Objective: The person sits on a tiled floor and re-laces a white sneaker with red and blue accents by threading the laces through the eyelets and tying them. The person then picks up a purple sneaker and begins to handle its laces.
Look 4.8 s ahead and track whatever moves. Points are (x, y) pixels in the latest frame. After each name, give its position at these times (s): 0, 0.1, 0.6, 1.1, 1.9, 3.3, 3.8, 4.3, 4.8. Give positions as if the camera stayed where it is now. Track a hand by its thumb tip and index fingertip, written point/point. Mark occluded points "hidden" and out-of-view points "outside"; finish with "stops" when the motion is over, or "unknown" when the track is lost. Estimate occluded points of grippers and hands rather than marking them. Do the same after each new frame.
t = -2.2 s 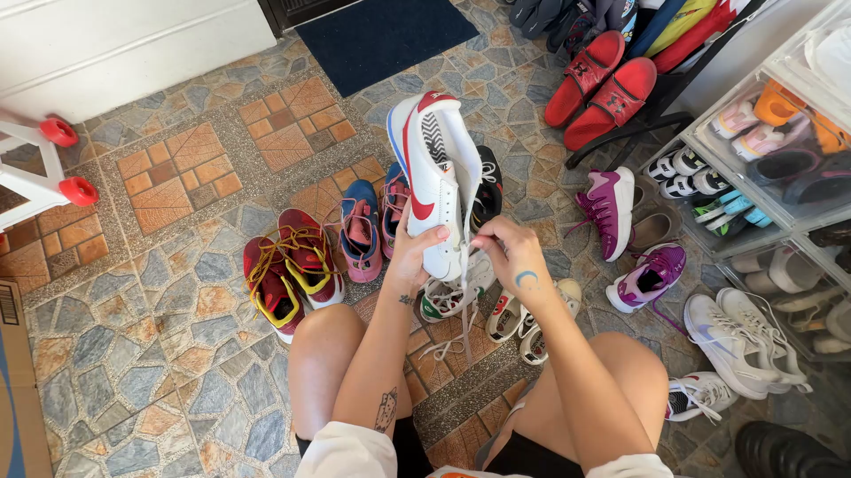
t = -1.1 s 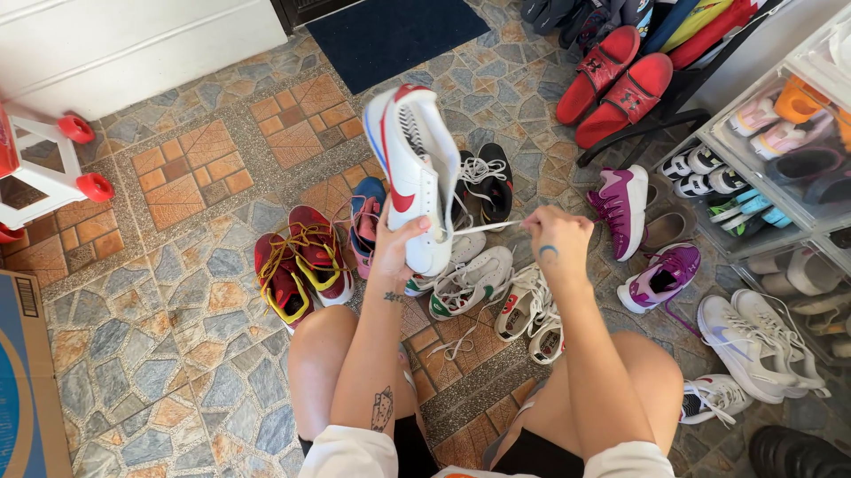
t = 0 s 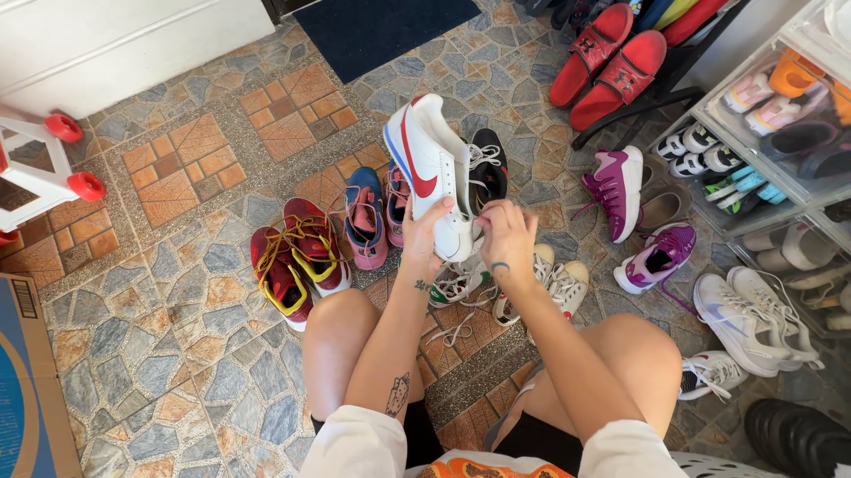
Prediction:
white sneaker with red swoosh: (432, 175) (418, 174) (434, 205) (416, 262) (538, 256) (625, 284) (630, 305) stops
white sneaker with red swoosh: (709, 374) (709, 374) (709, 374) (709, 374) (709, 374) (705, 327) (694, 292) (560, 168) (458, 170)
white shoelace: (473, 259) (487, 290) (472, 297) (487, 282) (619, 270) (600, 304) (600, 304) hidden hidden
white shoelace: (714, 377) (714, 377) (714, 377) (714, 377) (714, 377) (714, 377) (691, 329) (553, 167) (486, 189)
left hand: (450, 201)/(435, 180) (436, 200)/(419, 180) (448, 220)/(433, 217) (429, 274)/(408, 282) (541, 283)/(517, 274) (593, 335)/(614, 313) (591, 316)/(589, 306) (517, 182)/(544, 180) (466, 180)/(459, 156)
right hand: (484, 219)/(488, 218) (509, 211)/(511, 212) (488, 262)/(492, 266) (458, 307)/(464, 277) (605, 253)/(602, 244) (639, 344)/(663, 347) (646, 331)/(666, 331) (571, 262)/(577, 233) (506, 188)/(499, 176)

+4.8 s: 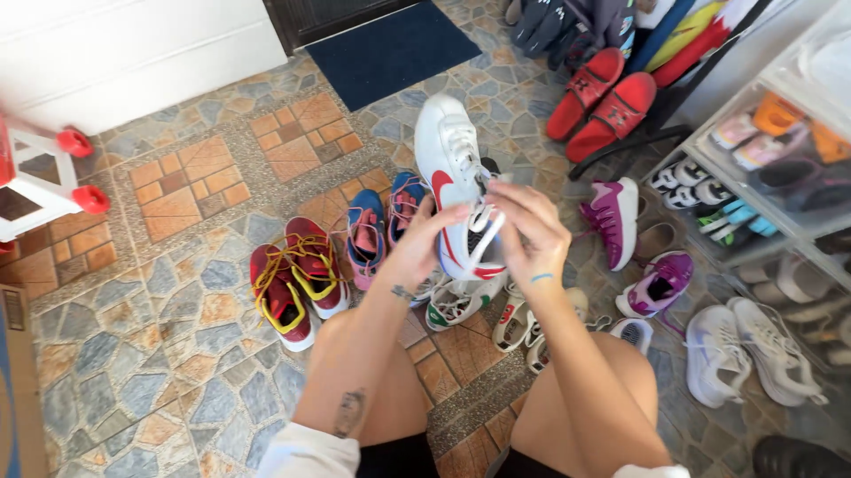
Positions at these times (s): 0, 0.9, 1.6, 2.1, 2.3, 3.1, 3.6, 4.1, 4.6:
white sneaker with red swoosh: (457, 186) (433, 163) (459, 190) (454, 182) (423, 174) (484, 207) (506, 211) (492, 209) (487, 226)
white shoelace: (479, 212) (461, 185) (485, 224) (505, 227) (485, 217) (498, 221) (502, 225) (506, 215) (486, 239)
left hand: (461, 203)/(453, 182) (451, 208)/(422, 167) (424, 175)/(441, 183) (422, 173)/(428, 192) (388, 167)/(412, 186) (486, 257)/(463, 187) (465, 231)/(487, 193) (457, 225)/(480, 190) (470, 231)/(477, 219)
right hand: (499, 210)/(492, 198) (512, 230)/(509, 203) (488, 272)/(485, 271) (533, 269)/(543, 238) (542, 285)/(544, 242) (511, 221)/(509, 212) (506, 231)/(507, 217) (532, 223)/(532, 190) (511, 229)/(500, 223)

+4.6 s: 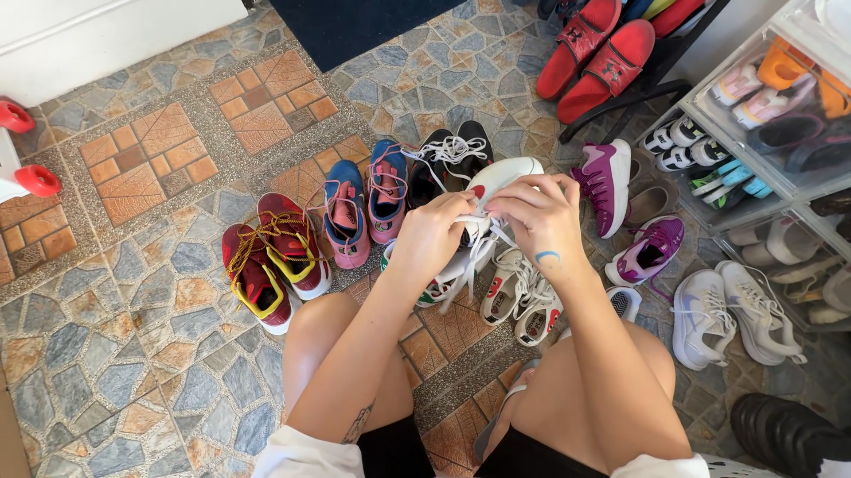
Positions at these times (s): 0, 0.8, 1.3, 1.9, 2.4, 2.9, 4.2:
white sneaker with red swoosh: (481, 215) (482, 225) (479, 251) (479, 232) (475, 179) (480, 191) (476, 176)
white shoelace: (481, 228) (487, 231) (490, 238) (483, 230) (471, 203) (481, 204) (486, 205)
left hand: (462, 218)/(470, 205) (461, 223)/(470, 214) (466, 233)/(476, 223) (450, 214)/(457, 205) (443, 193)/(445, 184) (450, 203)/(450, 192) (415, 186)/(411, 187)
right hand: (508, 214)/(496, 209) (524, 205)/(508, 209) (501, 227)/(491, 201) (496, 252)/(500, 225) (461, 277)/(468, 257) (485, 221)/(492, 214) (534, 205)/(539, 197)

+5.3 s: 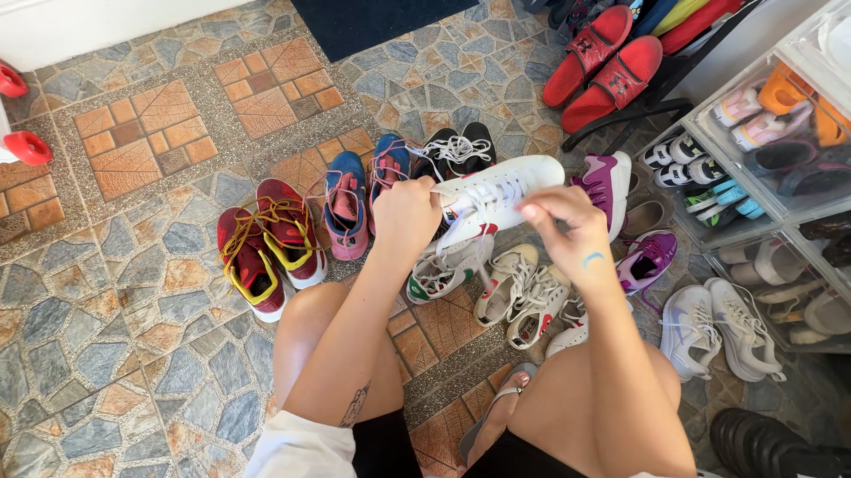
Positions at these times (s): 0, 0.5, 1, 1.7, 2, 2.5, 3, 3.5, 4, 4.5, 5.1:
white sneaker with red swoosh: (488, 202) (490, 200) (480, 208) (489, 192) (486, 177) (474, 182) (473, 189) (457, 193) (457, 240) (465, 259) (449, 251)
white shoelace: (489, 199) (486, 209) (489, 216) (503, 210) (503, 218) (510, 226) (493, 207) (487, 191) (471, 217) (521, 212) (462, 235)
left hand: (433, 192)/(430, 196) (461, 195)/(458, 183) (479, 200)/(483, 172) (487, 202)/(493, 173) (467, 194)/(473, 162) (461, 188)/(462, 164) (480, 203)/(483, 183) (451, 188)/(451, 171) (460, 213)/(469, 198) (461, 232)/(467, 219) (452, 223)/(452, 209)
right hand: (524, 210)/(524, 208) (494, 214)/(503, 208) (501, 203)/(504, 203) (514, 205)/(519, 198) (524, 229)/(515, 234) (571, 199)/(553, 223) (507, 206)/(510, 200) (533, 208)/(542, 190) (474, 249)/(475, 237) (586, 163)/(584, 158) (468, 258)/(463, 249)

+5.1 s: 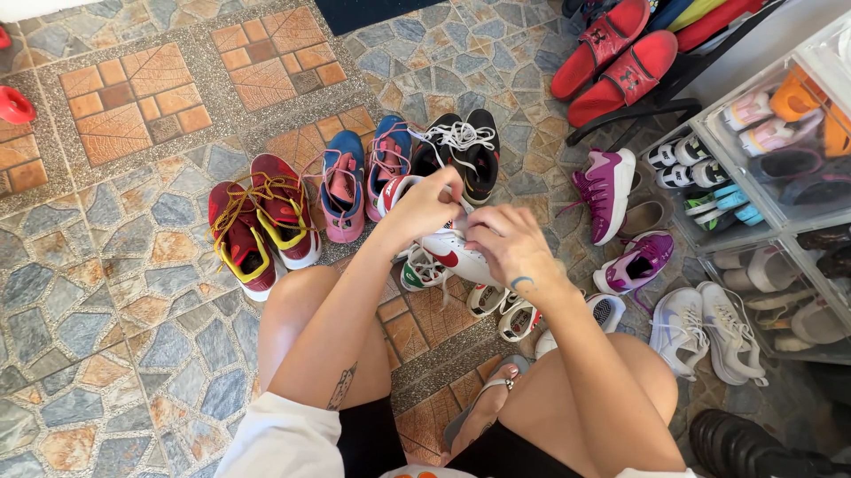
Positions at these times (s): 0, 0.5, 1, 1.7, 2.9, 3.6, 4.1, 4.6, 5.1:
white sneaker with red swoosh: (449, 239) (445, 235) (447, 239) (472, 254) (473, 238) (460, 232) (464, 234) (462, 228) (462, 227)
white shoelace: (465, 223) (465, 227) (464, 229) (477, 236) (501, 217) (502, 207) (513, 216) (513, 205) (482, 222)
left hand: (455, 210)/(455, 195) (454, 212)/(460, 210) (453, 212)/(462, 215) (468, 246)/(468, 230) (460, 218)/(455, 213) (455, 213)/(448, 208) (463, 216)/(455, 215) (458, 211)/(448, 209) (470, 237)/(468, 224)
right hand: (470, 247)/(466, 237) (462, 253)/(475, 242) (462, 256)/(471, 243) (480, 244)/(486, 234) (545, 202)/(548, 197) (527, 198)/(524, 194) (545, 201)/(551, 191) (561, 187)/(556, 183) (486, 240)/(492, 229)

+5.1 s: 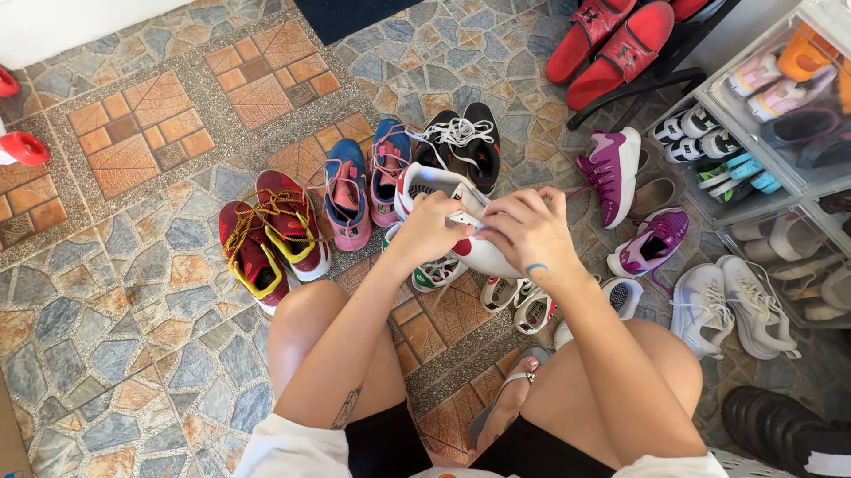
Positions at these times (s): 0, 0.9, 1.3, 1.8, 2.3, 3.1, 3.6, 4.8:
white sneaker with red swoosh: (461, 226) (464, 231) (454, 229) (450, 224) (450, 212) (444, 216) (438, 196) (475, 212)
white shoelace: (477, 219) (486, 235) (471, 231) (469, 212) (474, 211) (473, 214) (472, 230) (496, 226)
left hand: (470, 235)/(468, 221) (470, 233)/(467, 217) (459, 227)/(455, 215) (461, 213)/(449, 214) (456, 212)/(446, 203) (462, 218)/(452, 209) (449, 207)/(439, 198) (473, 225)/(476, 217)
right hand: (484, 237)/(488, 226) (481, 231)/(484, 222) (474, 241)/(472, 228) (483, 232)/(469, 220) (478, 245)/(478, 238) (468, 245)/(484, 229) (479, 295)/(493, 288) (502, 239)/(494, 227)

